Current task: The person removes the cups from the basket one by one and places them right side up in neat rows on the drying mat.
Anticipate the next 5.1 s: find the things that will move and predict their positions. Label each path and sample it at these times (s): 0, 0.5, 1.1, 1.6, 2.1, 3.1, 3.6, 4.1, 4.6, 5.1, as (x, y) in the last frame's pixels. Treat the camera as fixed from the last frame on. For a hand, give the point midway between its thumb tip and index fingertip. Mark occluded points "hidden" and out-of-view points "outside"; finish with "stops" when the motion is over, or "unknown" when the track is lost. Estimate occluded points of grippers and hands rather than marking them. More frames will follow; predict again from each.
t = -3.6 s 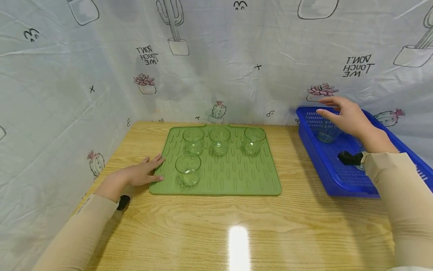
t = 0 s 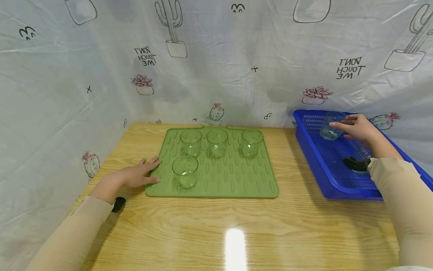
clear glass cup: (333, 126) (333, 124) (337, 123) (332, 127) (326, 127) (295, 131) (276, 140) (259, 145) (245, 153) (229, 165)
right hand: (342, 118) (340, 117) (337, 114) (328, 118) (321, 116) (288, 123) (269, 133) (253, 138) (236, 149) (221, 164)

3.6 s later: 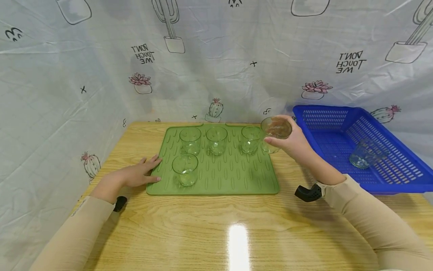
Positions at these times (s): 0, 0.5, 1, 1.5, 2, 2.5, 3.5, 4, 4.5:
clear glass cup: (274, 134) (257, 140) (244, 148) (229, 160) (223, 169) (220, 170) stops
right hand: (267, 128) (251, 133) (234, 144) (221, 159) (215, 167) (212, 168) (211, 168) (213, 168) (220, 169)

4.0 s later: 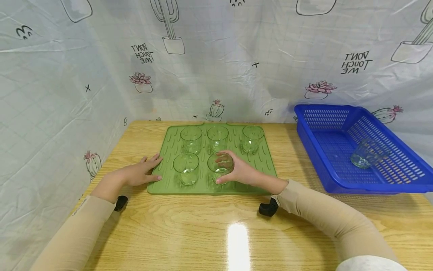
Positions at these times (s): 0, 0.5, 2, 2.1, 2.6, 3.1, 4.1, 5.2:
right hand: (214, 167) (222, 168) (281, 137) (289, 132) (320, 115) (345, 107) (367, 123) (364, 142)

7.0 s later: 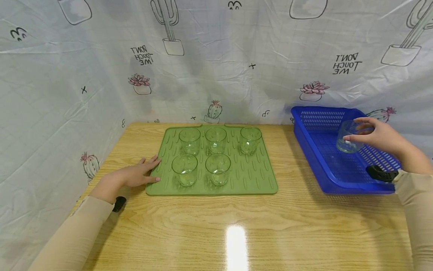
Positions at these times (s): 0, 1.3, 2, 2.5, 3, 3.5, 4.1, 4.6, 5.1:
clear glass cup: (353, 136) (334, 118) (312, 121) (301, 114) (280, 119) (265, 128) (259, 146) (260, 157) (259, 163)
right hand: (351, 127) (328, 107) (309, 108) (295, 105) (273, 113) (258, 125) (253, 143) (252, 155) (252, 161)

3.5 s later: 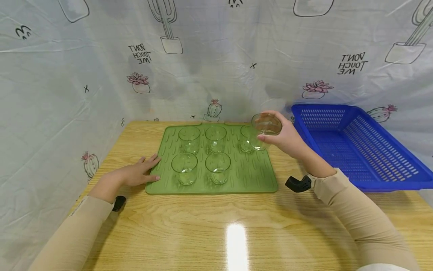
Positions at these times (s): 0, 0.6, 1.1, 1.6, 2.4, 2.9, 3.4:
clear glass cup: (265, 131) (259, 148) (259, 159) (258, 165) stops
right hand: (257, 126) (252, 144) (252, 156) (251, 161) stops

